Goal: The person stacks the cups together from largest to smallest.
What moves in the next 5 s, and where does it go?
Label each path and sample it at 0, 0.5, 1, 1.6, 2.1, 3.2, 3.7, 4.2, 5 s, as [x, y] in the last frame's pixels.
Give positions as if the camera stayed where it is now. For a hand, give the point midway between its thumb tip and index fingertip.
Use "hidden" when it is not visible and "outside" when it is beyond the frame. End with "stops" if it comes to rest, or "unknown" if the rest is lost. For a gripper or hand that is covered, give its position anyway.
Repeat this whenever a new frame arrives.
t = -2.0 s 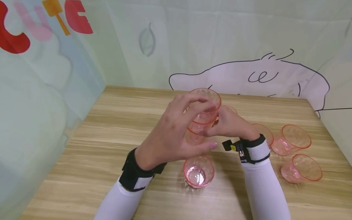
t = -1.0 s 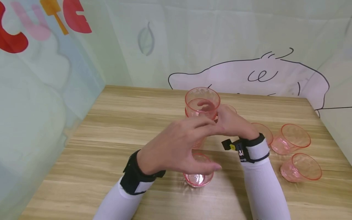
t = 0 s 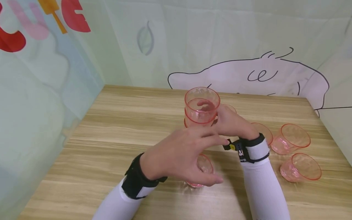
clear pink plastic cup: [199, 170] [199, 170] [199, 170] [199, 170] [199, 170] [199, 168] [197, 164] [193, 160] [185, 146]
left hand: [216, 162] [212, 168] [212, 171] [210, 173] [204, 176] [200, 174] [199, 167] [196, 161] [194, 146]

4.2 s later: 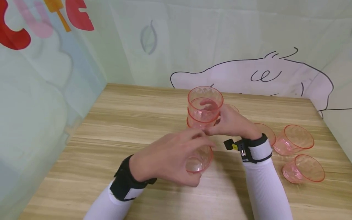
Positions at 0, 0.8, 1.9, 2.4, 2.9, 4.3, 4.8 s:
clear pink plastic cup: [197, 159] [191, 146] [180, 126] [177, 120] [174, 115] [176, 96] [179, 92]
left hand: [199, 161] [197, 146] [185, 124] [177, 114] [172, 108] [168, 89] [169, 86]
right hand: [194, 120] [194, 119] [192, 119] [191, 120] [186, 123] [186, 121] [186, 120]

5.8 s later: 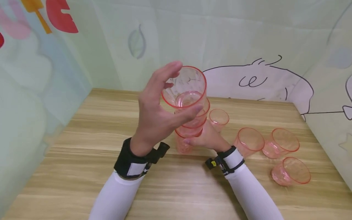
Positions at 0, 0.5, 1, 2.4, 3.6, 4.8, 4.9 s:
clear pink plastic cup: [185, 93] [193, 98] [193, 102] [196, 106] stops
left hand: [184, 87] [194, 93] [197, 96] [190, 102] [192, 111] [190, 115] [190, 115]
right hand: [176, 127] [176, 127] [176, 127] [183, 133] [201, 122] [210, 119] [211, 120]

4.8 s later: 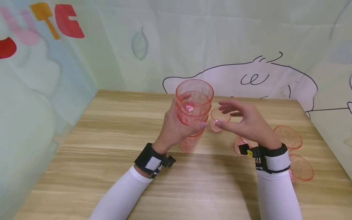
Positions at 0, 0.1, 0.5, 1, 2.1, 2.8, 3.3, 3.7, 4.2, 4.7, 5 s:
clear pink plastic cup: [246, 143] [246, 143] [246, 143] [246, 143] [246, 143] [246, 143] [246, 142] [245, 141] [241, 134] [240, 128] [239, 126]
left hand: [190, 109] [191, 110] [191, 110] [190, 111] [190, 119] [187, 123] stops
right hand: [210, 114] [211, 114] [216, 120] [221, 123] [230, 125] [228, 131] [229, 135] [230, 132] [228, 121] [230, 118] [232, 116]

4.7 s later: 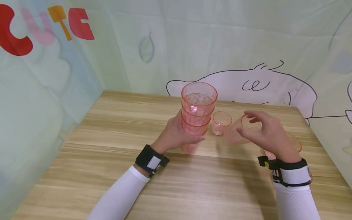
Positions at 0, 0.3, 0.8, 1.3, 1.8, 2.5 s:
clear pink plastic cup: [243, 130] [242, 127] [243, 122] [244, 118] [244, 117] [246, 114]
right hand: [233, 120] [235, 118] [236, 116] [240, 113] [243, 110] [248, 106]

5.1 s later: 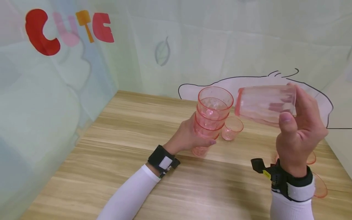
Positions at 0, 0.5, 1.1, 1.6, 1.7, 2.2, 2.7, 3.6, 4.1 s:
clear pink plastic cup: [266, 105] [265, 101] [264, 95] [252, 90] [248, 88] [239, 86] [233, 85] [225, 89] [221, 94]
right hand: [276, 100] [275, 95] [273, 91] [262, 82] [258, 79] [243, 73] [225, 73] [211, 78] [207, 83]

